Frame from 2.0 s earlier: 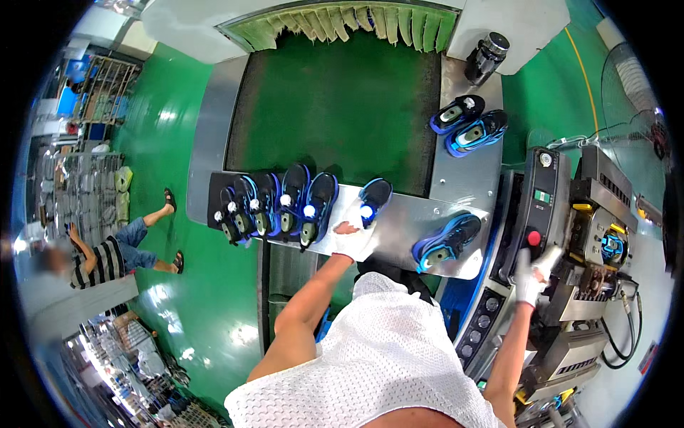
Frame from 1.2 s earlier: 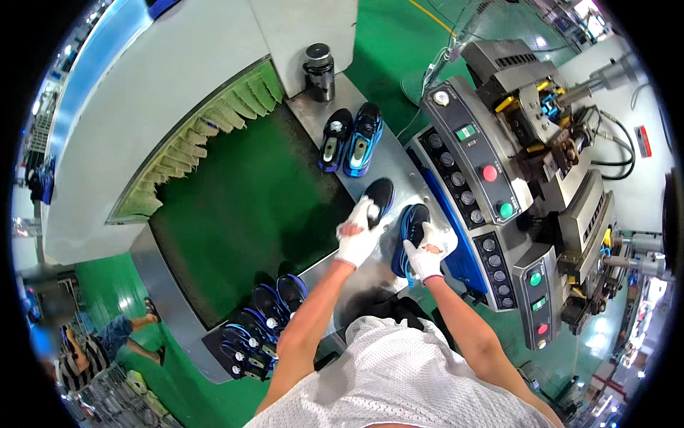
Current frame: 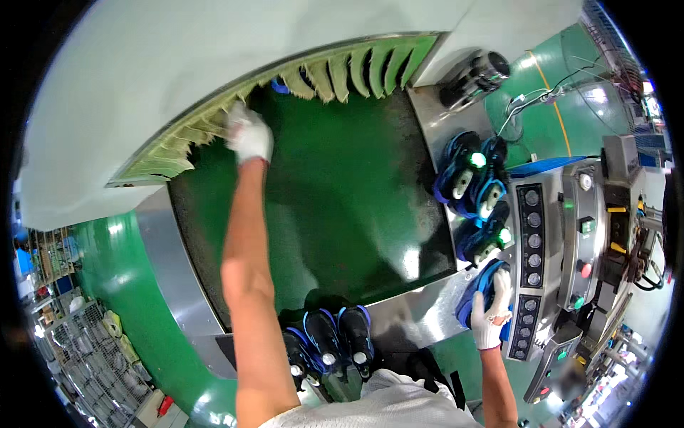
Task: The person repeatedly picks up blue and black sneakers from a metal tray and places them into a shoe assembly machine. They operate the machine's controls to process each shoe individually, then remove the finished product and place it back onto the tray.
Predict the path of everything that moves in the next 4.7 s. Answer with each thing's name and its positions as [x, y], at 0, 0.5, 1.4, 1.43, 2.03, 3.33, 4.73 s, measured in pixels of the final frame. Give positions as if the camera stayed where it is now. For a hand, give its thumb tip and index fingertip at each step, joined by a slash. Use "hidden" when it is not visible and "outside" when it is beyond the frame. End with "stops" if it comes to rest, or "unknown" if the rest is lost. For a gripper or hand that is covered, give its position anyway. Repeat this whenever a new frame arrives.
black and cyan laced sneaker: hidden hidden [510, 372] [519, 373] [562, 416] [580, 402] [600, 348]
black and cyan laced sneaker: hidden hidden [608, 345] [608, 345] [608, 345] [592, 354] [461, 286]
left hand: [261, 112]/[256, 103] [296, 78]/[290, 68] [489, 352]/[489, 311] [505, 354]/[508, 313] [583, 375]/[596, 359] [584, 353]/[585, 340] [451, 317]/[448, 289]
right hand: [479, 296]/[496, 275] [355, 227]/[353, 201] [485, 355]/[474, 340] [489, 358]/[479, 346] [539, 415]/[544, 403] [563, 399]/[562, 395] [483, 316]/[503, 303]

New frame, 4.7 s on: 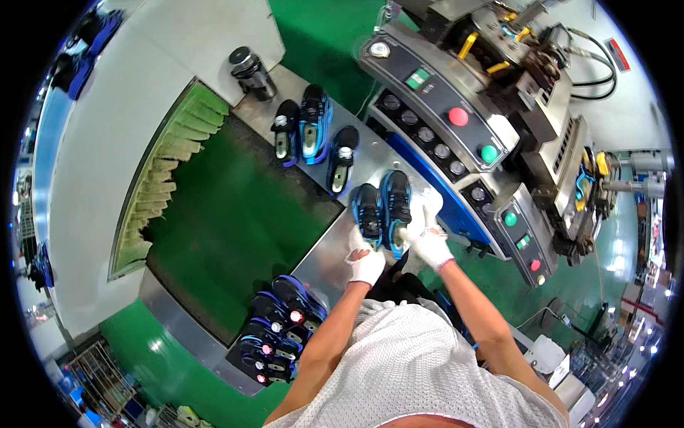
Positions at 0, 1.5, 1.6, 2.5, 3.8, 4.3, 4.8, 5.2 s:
black and cyan laced sneaker: [397, 212] [502, 368] [500, 421] hidden hidden hidden hidden hidden
black and cyan laced sneaker: [367, 215] [495, 340] [507, 395] hidden hidden hidden hidden hidden
black and cyan laced sneaker: hidden hidden hidden hidden hidden hidden [253, 202] [370, 262]
left hand: [383, 247]/[361, 225] [466, 346]/[475, 316] [484, 390]/[509, 375] outside [203, 168]/[198, 155] [172, 143]/[167, 145] [255, 213]/[239, 201] [357, 263]/[358, 234]
right hand: [410, 231]/[430, 208] [487, 375]/[475, 375] [492, 421]/[482, 418] outside [345, 175]/[363, 148] [333, 157]/[346, 129] [317, 153]/[336, 125] [398, 255]/[380, 250]

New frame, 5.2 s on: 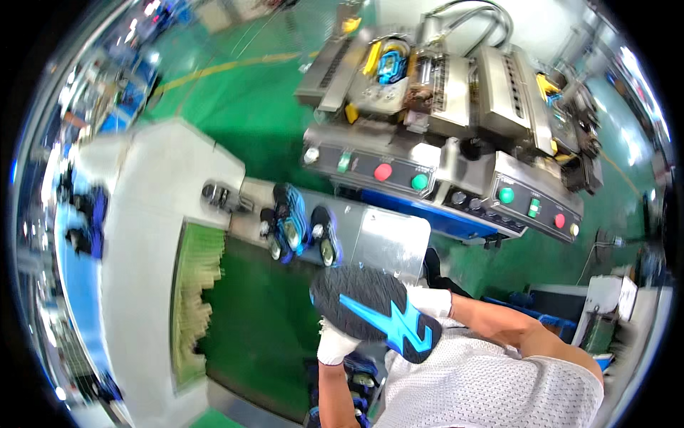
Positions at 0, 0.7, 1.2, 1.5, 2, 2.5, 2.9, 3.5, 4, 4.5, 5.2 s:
black and cyan laced sneaker: hidden [546, 108] [546, 108] [546, 108] [546, 108] [546, 108] [546, 108] [546, 108] [546, 108] [546, 108] [529, 121]
black and cyan laced sneaker: [391, 64] [385, 71] [377, 62] [358, 207] [366, 263] [364, 255] [368, 263] stops
black and cyan laced sneaker: [374, 311] [515, 176] [484, 142] [379, 72] [392, 76] [378, 63] [378, 63] hidden hidden hidden hidden
black and purple sneaker with light-up dial: hidden hidden hidden hidden hidden [197, 346] [197, 346] [216, 338] [291, 354] [457, 223] [598, 229]
left hand: [361, 317]/[351, 295] [388, 71]/[366, 54] [374, 70]/[346, 55] [361, 220]/[335, 208] [375, 281]/[357, 270] [382, 264]/[361, 255] [245, 335]/[234, 333] [206, 343]/[205, 345] [262, 354]/[269, 349] [478, 233]/[481, 221] [525, 125]/[509, 110]
right hand: [391, 295]/[380, 298] [542, 194]/[512, 175] [499, 154]/[486, 146] [389, 61]/[389, 59] [378, 68]/[383, 67] [407, 183]/[399, 153] [433, 220]/[427, 186] [488, 278]/[494, 258] [374, 323]/[371, 292] [444, 262]/[446, 230] [602, 249]/[585, 236]

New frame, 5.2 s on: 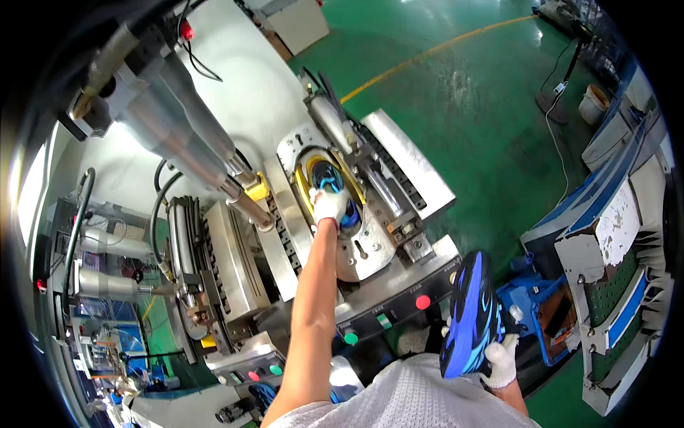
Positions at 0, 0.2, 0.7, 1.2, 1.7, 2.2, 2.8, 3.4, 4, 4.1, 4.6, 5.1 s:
black and cyan laced sneaker: [335, 190] [319, 195] [334, 421] outside [350, 426] [353, 424] outside [442, 376] [637, 254] [639, 262] hidden hidden
black and cyan laced sneaker: [330, 401] [330, 401] [330, 401] [330, 401] [330, 401] [329, 401] [333, 394] [480, 380] [631, 317] hidden hidden hidden
black and purple sneaker with light-up dial: [470, 315] [446, 296] [341, 173] [307, 220] hidden hidden hidden hidden hidden hidden hidden hidden
left hand: [341, 190]/[317, 191] [320, 199]/[318, 200] outside outside [370, 424]/outside [375, 425]/outside outside [445, 402]/[421, 379] [632, 273]/[630, 249] [627, 285]/[627, 261] outside outside
right hand: [486, 344]/[473, 304] [466, 321]/[460, 294] [331, 181]/[348, 171] [319, 253]/[311, 213] [345, 392]/[332, 371] [332, 401]/[327, 395] [341, 399]/[347, 391] [483, 398]/[493, 385] [635, 306]/[639, 313] [642, 302]/[650, 304] [451, 358]/[445, 337] [299, 399]/[293, 383]

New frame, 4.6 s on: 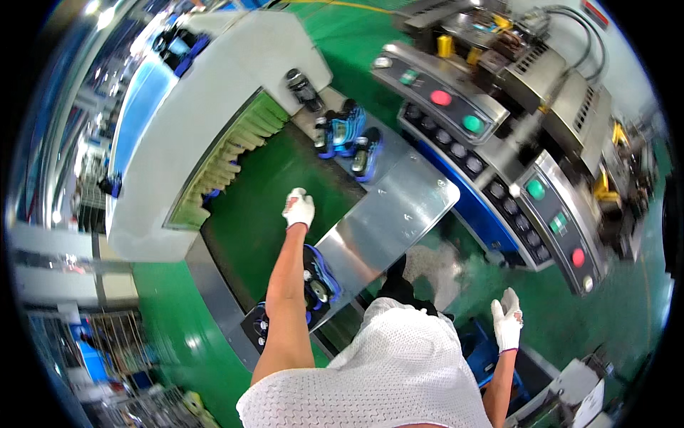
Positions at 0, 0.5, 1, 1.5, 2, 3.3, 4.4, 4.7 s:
black and cyan laced sneaker: hidden hidden hidden [488, 38] [488, 38] [399, 149] [382, 214] [398, 213]
black and purple sneaker with light-up dial: [212, 195] [212, 195] [218, 212] [283, 221] [443, 104] [496, 42] [447, 30] [447, 30]
left hand: [314, 201]/[309, 197] [221, 196]/[212, 195] [207, 214]/[200, 217] [268, 211]/[277, 215] [464, 121]/[466, 114] [391, 166]/[376, 149] [399, 215]/[393, 208] [397, 185]/[397, 201]
right hand: [495, 305]/[510, 291] [381, 156]/[397, 146] [379, 148]/[387, 131] [320, 208]/[331, 183] [432, 156]/[439, 137] [493, 51]/[500, 51] [427, 190]/[442, 157] [393, 236]/[411, 208]

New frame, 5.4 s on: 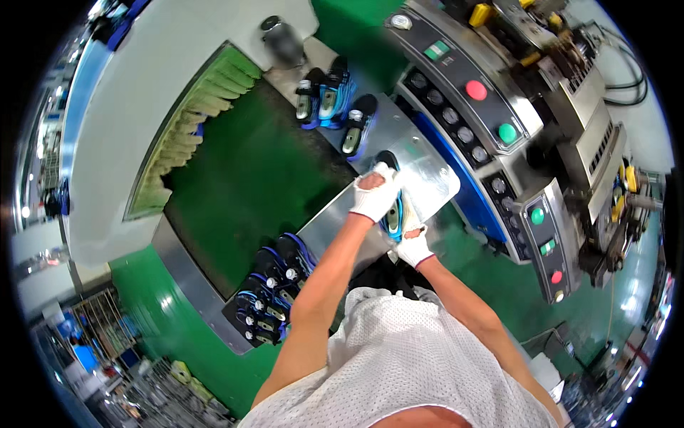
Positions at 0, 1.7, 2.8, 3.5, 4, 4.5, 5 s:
black and purple sneaker with light-up dial: hidden [625, 198] [622, 200] [434, 174] [413, 184] [424, 182] [456, 216]
black and cyan laced sneaker: hidden [407, 223] [611, 279] [614, 197] [607, 190] hidden hidden
black and purple sneaker with light-up dial: [309, 98] [309, 98] [309, 98] [309, 98] [309, 98] [307, 96] [314, 153]
left hand: [400, 176]/[392, 181] [377, 218]/[390, 195] [611, 197]/[610, 174] [436, 189]/[417, 172] [427, 215]/[411, 188] [317, 115]/[296, 110] [307, 180]/[292, 161]
right hand: [379, 233]/[400, 196] [441, 227]/[412, 225] [588, 293]/[589, 290] [610, 193]/[621, 198] [508, 216]/[537, 188] [412, 211]/[430, 200] [453, 226]/[457, 217]

